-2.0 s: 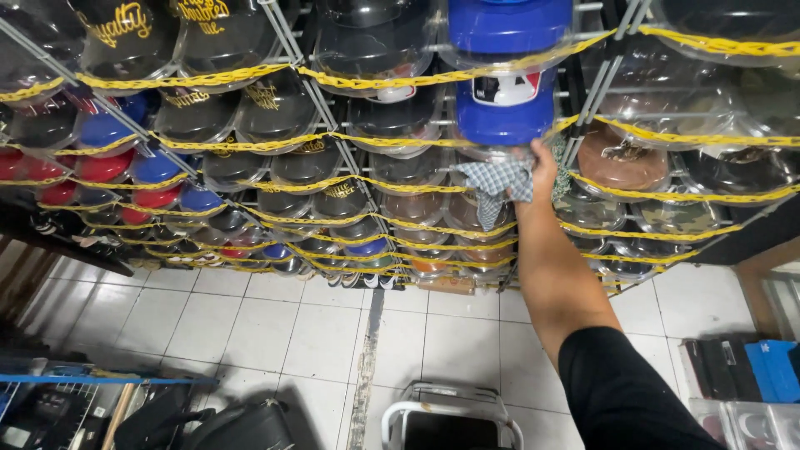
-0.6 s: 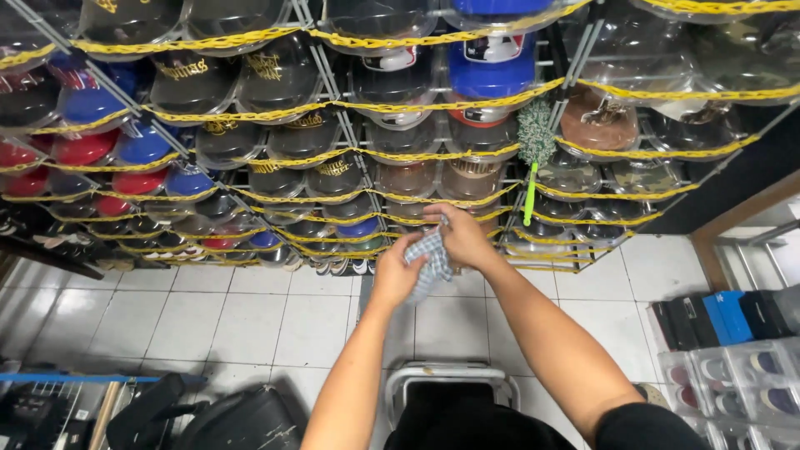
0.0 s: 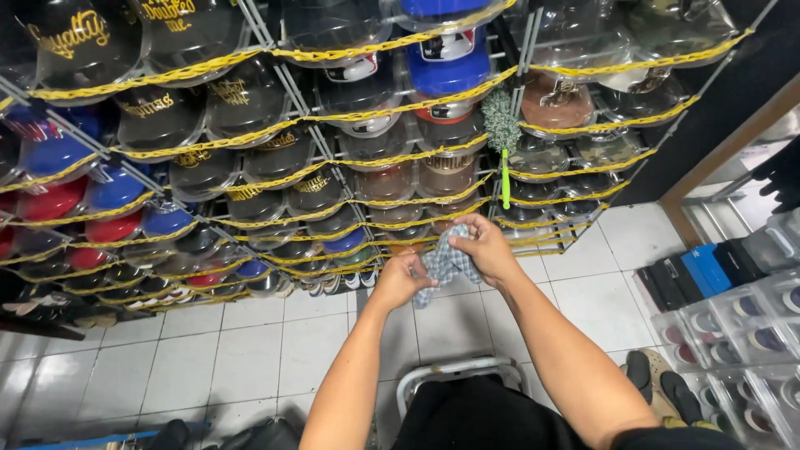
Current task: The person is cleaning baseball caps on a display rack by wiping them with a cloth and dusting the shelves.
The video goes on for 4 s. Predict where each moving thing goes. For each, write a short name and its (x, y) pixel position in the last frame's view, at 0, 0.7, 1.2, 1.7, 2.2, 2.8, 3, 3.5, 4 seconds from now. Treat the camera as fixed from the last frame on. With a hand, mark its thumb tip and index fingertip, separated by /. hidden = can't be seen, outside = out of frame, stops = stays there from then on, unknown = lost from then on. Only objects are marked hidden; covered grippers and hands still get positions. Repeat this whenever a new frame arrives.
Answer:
blue-gray checkered cloth: (446, 261) (432, 258) (447, 299) (438, 248) (449, 312) (448, 272) (446, 282) (430, 239) (475, 256)
left hand: (433, 284)/(421, 277) (408, 251)/(411, 250) (455, 274)/(442, 231) (407, 224)/(398, 213) (409, 300)/(412, 305) (417, 247)/(411, 254) (427, 262)/(404, 232) (396, 237)/(394, 236) (451, 212)/(434, 208)
right hand: (446, 240)/(454, 220) (466, 251)/(464, 244) (439, 251)/(435, 256) (479, 214)/(477, 203) (489, 298)/(492, 299) (467, 275)/(475, 257) (473, 250)/(477, 234) (476, 229)/(481, 225) (535, 190)/(498, 191)

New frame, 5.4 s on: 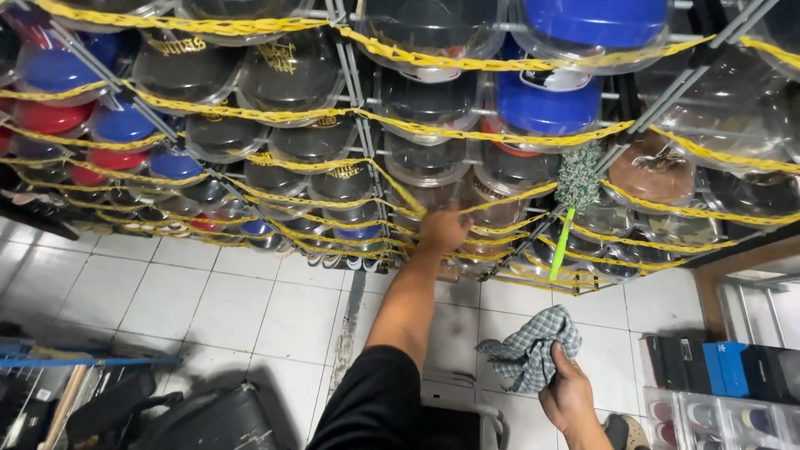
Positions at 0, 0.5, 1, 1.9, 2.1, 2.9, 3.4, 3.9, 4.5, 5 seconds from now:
blue-gray checkered cloth: (531, 350) (527, 353) (510, 312) (522, 294) (528, 304) (517, 351) (501, 314) (529, 290) (503, 294) (501, 261)
white and black cap in clear case: (425, 155) (420, 155) (430, 201) (436, 309) (438, 318) (418, 342) (420, 369) (426, 366) (429, 325) (414, 287)
yellow braided cord: (460, 211) (460, 188) (489, 246) stops
left hand: (471, 216)/(457, 208) (406, 171)/(412, 183) (404, 254)/(398, 252) (371, 292)/(380, 274) (373, 293)/(386, 279) (365, 295)/(378, 301) (402, 315)/(412, 321) (413, 306)/(420, 313) (433, 285)/(443, 281) (414, 253)/(422, 248)
right hand: (556, 344)/(538, 338) (554, 345)/(539, 339) (544, 304)/(518, 289) (494, 311)/(487, 303) (515, 313)/(500, 306) (503, 340)/(494, 334) (487, 324)/(492, 330) (531, 289)/(525, 280) (488, 280)/(485, 278) (490, 235)/(481, 240)

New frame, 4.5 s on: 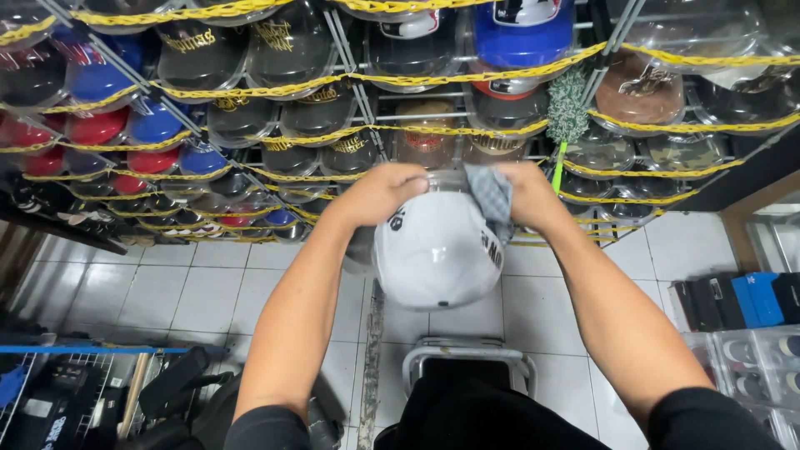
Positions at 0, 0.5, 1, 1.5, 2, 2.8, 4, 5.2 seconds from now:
blue-gray checkered cloth: (491, 198) (479, 157) (459, 176) (511, 128) (469, 147) (433, 128) (463, 193) (469, 200)
white and black cap in clear case: (432, 243) (412, 205) (389, 216) (400, 154) (400, 186) (430, 202) (394, 236) (406, 228)
left hand: (424, 186)/(433, 186) (397, 145)/(406, 146) (380, 152)/(388, 153) (270, 102)/(281, 98) (309, 95)/(316, 114) (395, 94)/(403, 106) (414, 156)/(415, 161) (410, 135)/(402, 151)
right hand: (476, 187)/(474, 187) (466, 134)/(460, 142) (436, 139)/(429, 146) (487, 103)/(486, 106) (442, 131)/(442, 117) (428, 83)/(420, 83) (451, 143)/(449, 150) (479, 153)/(464, 158)

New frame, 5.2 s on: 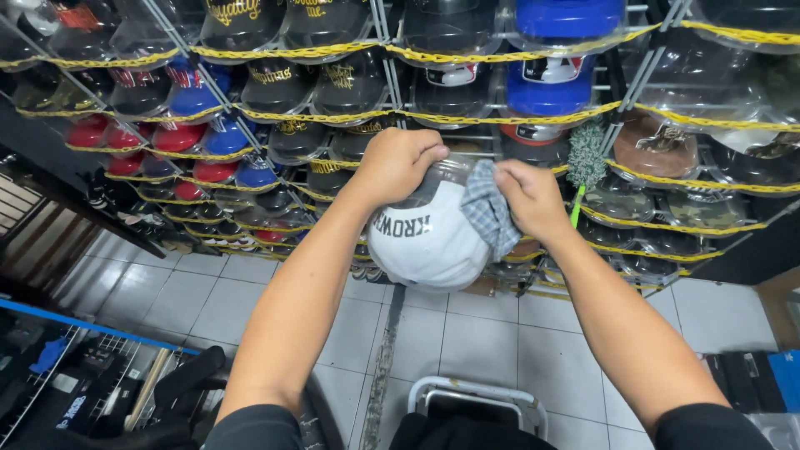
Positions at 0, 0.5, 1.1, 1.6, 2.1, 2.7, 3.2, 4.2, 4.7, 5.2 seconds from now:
blue-gray checkered cloth: (489, 210) (522, 228) (523, 218) (503, 212) (535, 155) (588, 167) (558, 191) (597, 150) (552, 152) (496, 211)
white and black cap in clear case: (432, 225) (437, 226) (456, 171) (441, 140) (457, 111) (503, 105) (499, 103) (501, 125) (499, 101) (514, 118)
left hand: (445, 145)/(437, 159) (399, 146)/(405, 154) (400, 203)/(414, 183) (403, 187)/(396, 175) (411, 139)/(436, 118) (456, 139)/(487, 124) (451, 138)/(484, 119) (439, 148)/(475, 138) (454, 143)/(472, 130) (443, 138)/(466, 118)
right hand: (500, 170)/(488, 174) (510, 195)/(499, 193) (514, 184)/(503, 185) (440, 235)/(435, 207) (529, 158)/(522, 135) (522, 232)/(507, 207) (580, 182)/(577, 165) (592, 151)/(591, 147) (501, 195)/(507, 171) (465, 245)/(472, 197)

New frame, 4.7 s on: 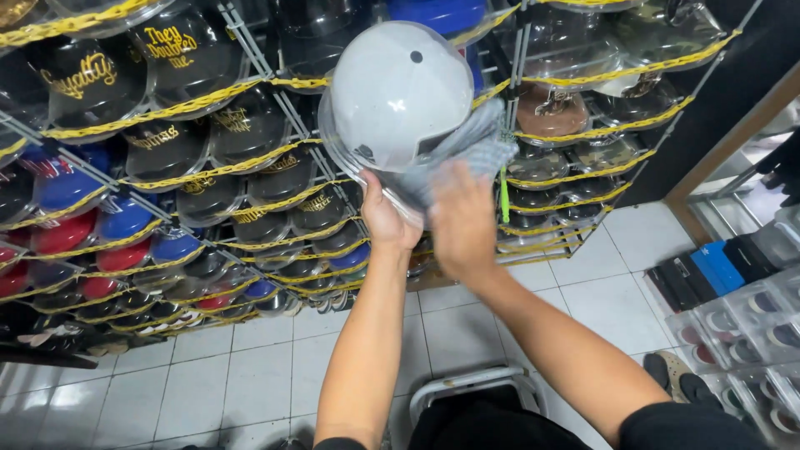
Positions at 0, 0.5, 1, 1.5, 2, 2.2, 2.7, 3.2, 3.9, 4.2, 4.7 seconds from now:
blue-gray checkered cloth: (465, 153) (432, 223) (505, 204) (445, 192) (433, 101) (427, 117) (383, 150) (458, 151) (426, 137) (433, 134) (442, 132)
white and black cap in clear case: (400, 115) (419, 128) (397, 120) (415, 118) (403, 139) (394, 144) (409, 138) (406, 129) (387, 135) (388, 138) (401, 137)
left hand: (371, 167)/(384, 149) (357, 166)/(374, 140) (340, 179)/(368, 131) (362, 182)/(398, 150) (423, 174)/(409, 146) (438, 184)/(420, 158) (358, 193)/(375, 162) (393, 159)/(413, 143) (383, 161)/(390, 148) (388, 165)/(395, 155) (398, 163)/(410, 158)
right hand: (432, 207)/(430, 181) (413, 265)/(405, 216) (453, 276)/(461, 196) (422, 236)/(422, 193) (436, 130)/(433, 88) (420, 169)/(409, 131) (403, 217)/(380, 199) (432, 194)/(429, 144) (427, 120)/(418, 90) (434, 120)/(421, 93) (450, 117)/(445, 80)

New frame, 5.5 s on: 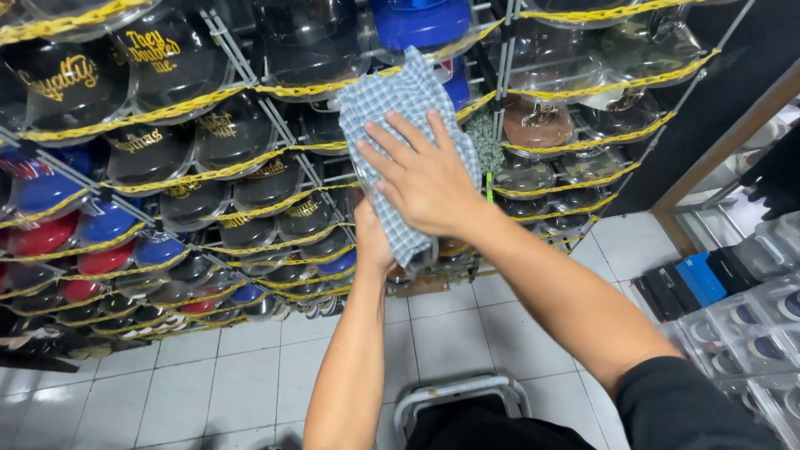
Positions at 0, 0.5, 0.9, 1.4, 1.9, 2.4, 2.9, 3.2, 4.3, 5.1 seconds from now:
blue-gray checkered cloth: (400, 131) (504, 154) (461, 226) (486, 169) (495, 177) (429, 219) (492, 191) (505, 188) (465, 205) (504, 198)
white and black cap in clear case: (394, 169) (410, 176) (403, 185) (402, 185) (405, 190) (387, 154) (397, 164) (406, 174) (435, 246) (404, 157)
left hand: (409, 200)/(410, 186) (378, 193)/(379, 173) (357, 200)/(362, 180) (359, 196)/(364, 177) (359, 200)/(366, 180) (345, 175)/(355, 154) (329, 185)/(342, 161) (328, 157)/(340, 146) (414, 172)/(418, 179) (306, 148)/(335, 154)
right hand: (381, 177)/(360, 143) (401, 133)/(400, 103) (464, 182)/(476, 147) (467, 121)/(467, 125) (465, 124)/(479, 112) (401, 193)/(453, 149) (441, 213)/(453, 186) (462, 197)/(470, 182) (432, 177)/(441, 177) (457, 175)/(456, 172)

